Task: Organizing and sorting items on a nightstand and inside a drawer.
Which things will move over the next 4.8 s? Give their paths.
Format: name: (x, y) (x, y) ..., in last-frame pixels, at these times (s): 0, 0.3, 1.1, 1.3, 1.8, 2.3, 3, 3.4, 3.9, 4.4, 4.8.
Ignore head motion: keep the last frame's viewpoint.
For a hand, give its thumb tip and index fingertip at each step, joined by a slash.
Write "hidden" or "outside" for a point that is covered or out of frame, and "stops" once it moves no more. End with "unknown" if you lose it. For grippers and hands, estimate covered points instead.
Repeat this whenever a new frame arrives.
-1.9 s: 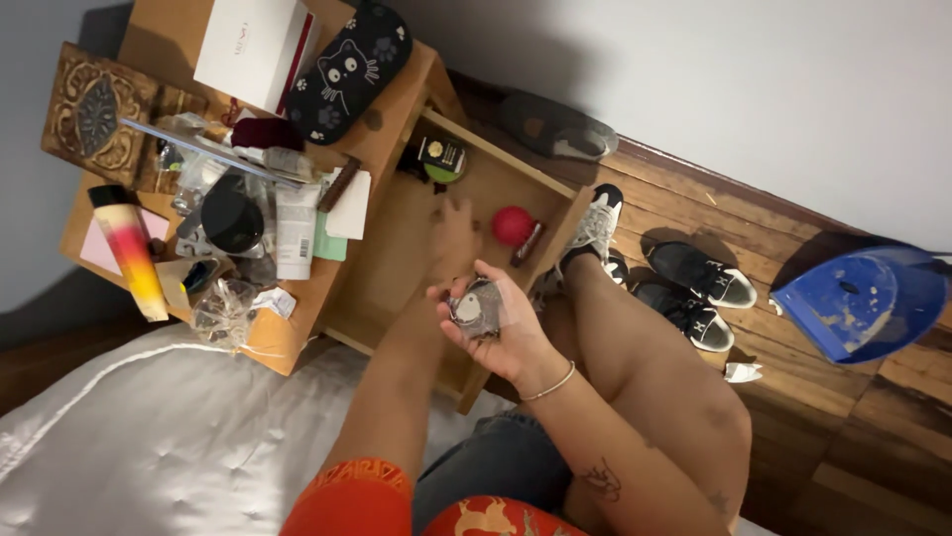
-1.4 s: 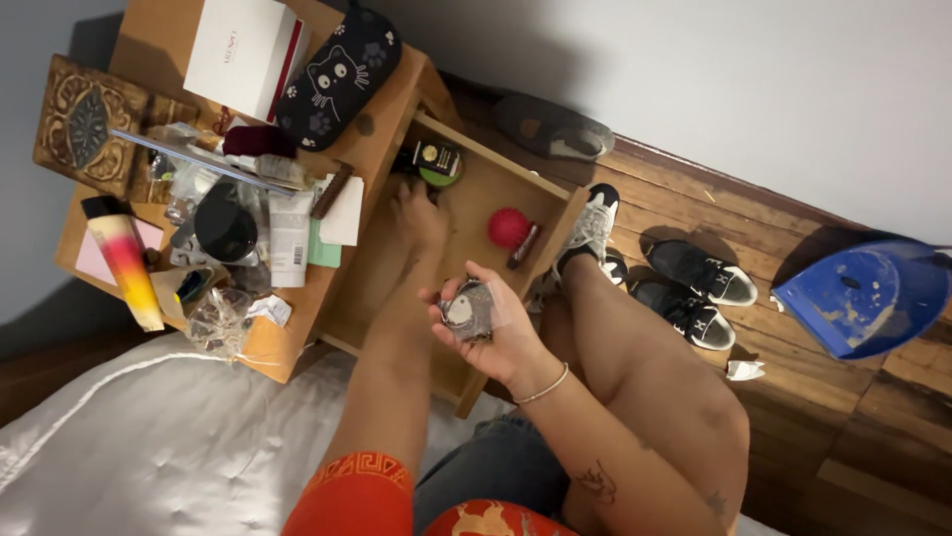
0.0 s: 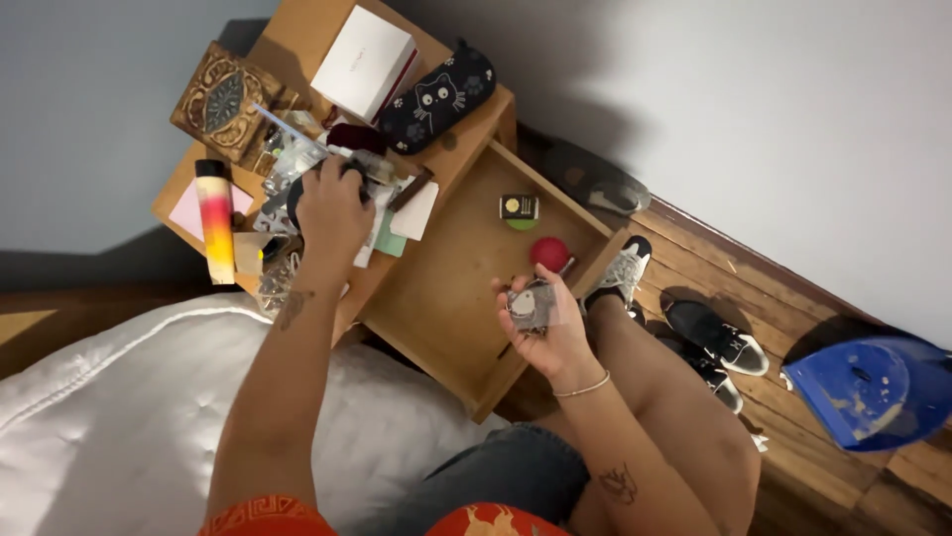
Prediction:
bunch of metal jewelry with small plastic bag: (530, 307) (526, 305) (508, 314) (534, 303) (575, 288) (574, 283) (572, 284) (569, 285) (564, 285) stops
dark pink cosmetic tube: (567, 268) (567, 268) (567, 268) (567, 268) (526, 278) (475, 302) (503, 340) (467, 286) (461, 286) (372, 212) (369, 180)
thin dark hair clip: hidden hidden hidden hidden (505, 334) (505, 334) (508, 338) (480, 274) (471, 271) (390, 195) hidden
left hand: (372, 201)/(358, 183) (383, 209)/(340, 162) (438, 234)/(421, 197) (489, 296)/(495, 262) (521, 264)/(513, 249) (482, 282)/(481, 288) (511, 350)/(509, 342) (494, 297)/(494, 286) (501, 311)/(510, 276) (396, 217)/(392, 191) (380, 193)/(362, 182)
right hand: (543, 266)/(527, 290) (537, 269)/(521, 291) (520, 278)/(503, 298) (544, 264)/(528, 288) (590, 248)/(572, 267) (590, 243)/(572, 263) (587, 245)/(570, 264) (584, 246)/(567, 265) (581, 245)/(560, 266) stops

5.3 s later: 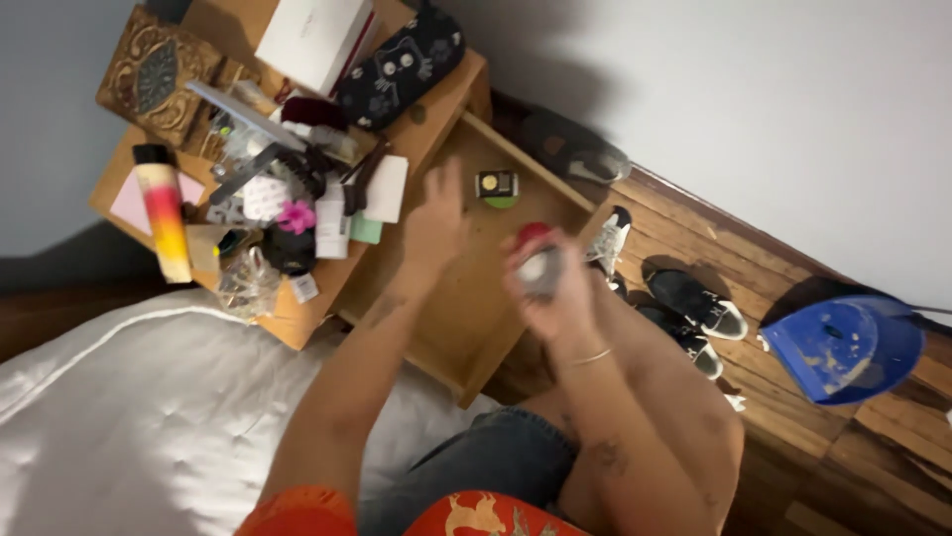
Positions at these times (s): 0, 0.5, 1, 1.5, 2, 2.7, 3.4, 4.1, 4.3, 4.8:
bunch of metal jewelry with small plastic bag: (538, 271) (498, 296) (515, 281) (512, 281) (508, 284) (508, 281) (493, 289) (504, 293) (513, 288) (529, 276)
green round item with black label: (497, 188) (511, 189) (372, 67) stops
dark pink cosmetic tube: hidden hidden hidden hidden (343, 129) (349, 156) (352, 164) (355, 172) stops
tiny metal trinket: hidden hidden (486, 193) (486, 193) (486, 193) (486, 193) (486, 193) (490, 189) (469, 204) hidden
left hand: (461, 214)/(448, 163) (492, 205)/(503, 175) (398, 116)/(350, 47) (387, 112)/(332, 30) (351, 145)/(333, 109) (369, 167)/(341, 140) (381, 186)/(368, 155) (485, 199)/(489, 197) (473, 206)/(472, 201) (523, 297)/(522, 288)
right hand: (552, 231)/(534, 254) (507, 260)/(489, 280) (527, 243)/(512, 267) (525, 241)/(509, 264) (518, 245)/(500, 267) (521, 242)/(503, 264) (505, 250)/(488, 275) (515, 255)/(497, 279) (524, 249)/(506, 271) (547, 243)/(525, 256)

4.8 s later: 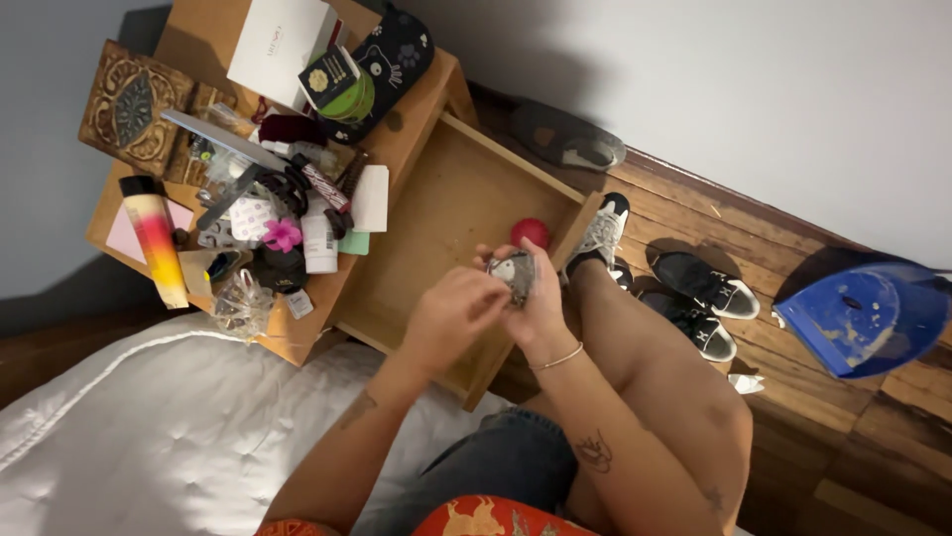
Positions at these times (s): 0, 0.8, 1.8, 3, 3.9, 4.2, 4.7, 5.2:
bunch of metal jewelry with small plastic bag: (512, 275) (489, 307) (512, 281) (468, 303) (471, 300) (484, 302) (476, 335) (450, 332)
red spiky ball: (530, 234) (535, 238) (416, 295) (206, 203) (213, 188) (194, 208) stops
left hand: (502, 297)/(500, 288) (531, 256)/(542, 214) (445, 304)/(429, 263) (236, 217)/(195, 182) (229, 191)/(188, 173) (409, 317)/(393, 288) (442, 297)/(451, 284) (416, 305)/(437, 284)
right hand: (529, 240)/(506, 255) (497, 263)/(480, 290) (522, 241)/(508, 261) (469, 269)/(458, 291) (477, 264)/(463, 285) (492, 263)/(479, 284) (489, 288)/(469, 318) (399, 372)/(390, 368)

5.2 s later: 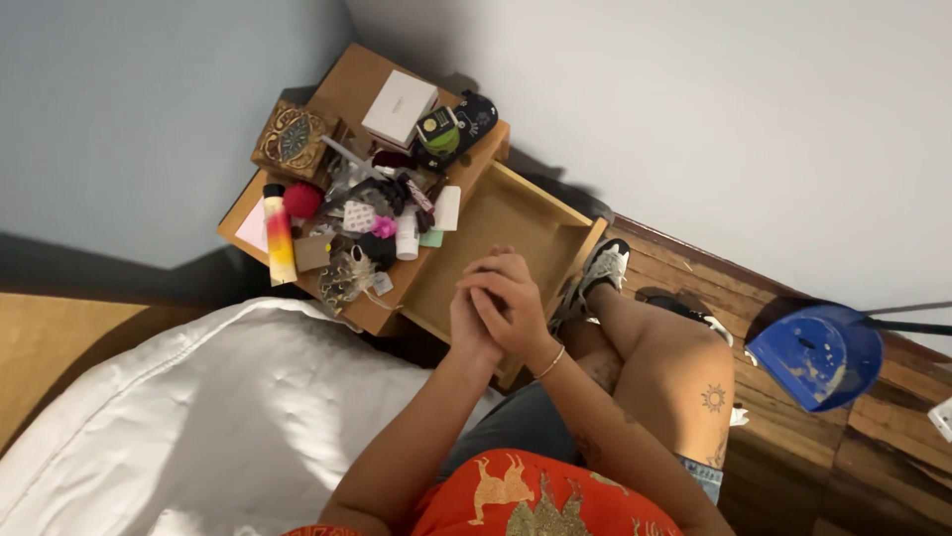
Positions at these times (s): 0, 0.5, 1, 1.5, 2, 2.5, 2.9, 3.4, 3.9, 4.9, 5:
bunch of metal jewelry with small plastic bag: (504, 283) (486, 270) (493, 279) (487, 283) (546, 245) (549, 257) (549, 261) (559, 273) (653, 289) (773, 460) (781, 462)
white box lid: (399, 107) (399, 107) (399, 107) (399, 107) (399, 107) (399, 107) (407, 80) (378, 40) (588, 263) (721, 368) (705, 342)
red-rimmed box with a watch: hidden hidden hidden hidden hidden hidden (429, 107) (406, 78) (585, 314) (706, 397) (706, 397)
left hand: (476, 267)/(494, 251) (470, 265)/(491, 256) (465, 273)/(473, 270) (485, 260)/(515, 239) (531, 220)/(486, 188) (412, 154)/(362, 87) (410, 153)/(362, 89) (392, 120)/(334, 65) (562, 326)/(548, 250) (620, 402)/(645, 319) (612, 395)/(633, 314)
right hand: (476, 287)/(470, 283) (466, 286)/(461, 276) (460, 298)/(461, 293) (466, 276)/(475, 251) (560, 219)/(549, 225) (563, 229)/(559, 237) (560, 235)/(556, 242) (569, 245)/(565, 251) (677, 256)/(668, 268) (806, 433)/(790, 441) (811, 436)/(795, 444)

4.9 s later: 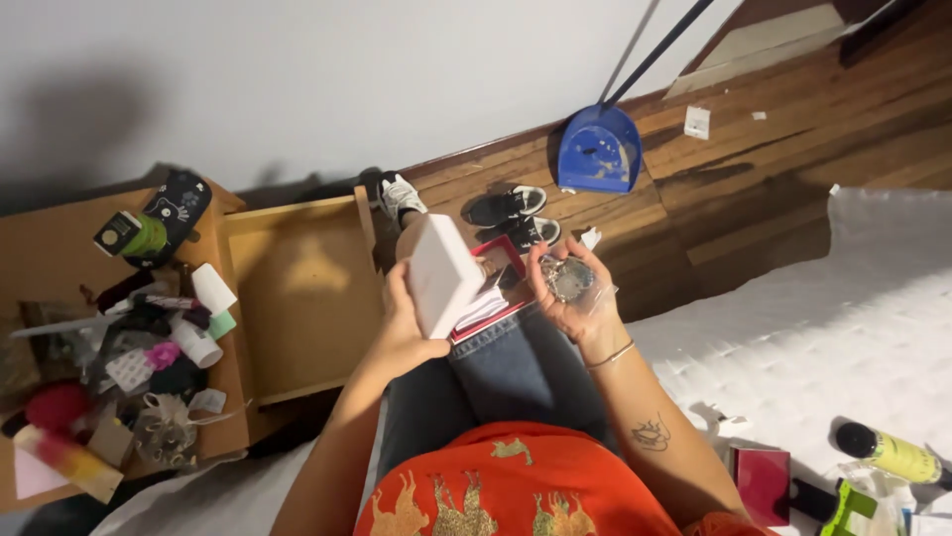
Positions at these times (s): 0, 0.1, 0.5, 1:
bunch of metal jewelry with small plastic bag: (570, 280) (575, 276) (582, 271) (618, 287)
white box lid: (442, 274) (404, 270) (341, 289) (314, 270)
left hand: (446, 340)/(405, 257) (432, 344)/(392, 263) (361, 378)/(364, 274) (337, 353)/(335, 269)
right hand: (574, 238)/(568, 255) (578, 237)/(572, 254) (587, 232)/(583, 249) (622, 248)/(620, 264)

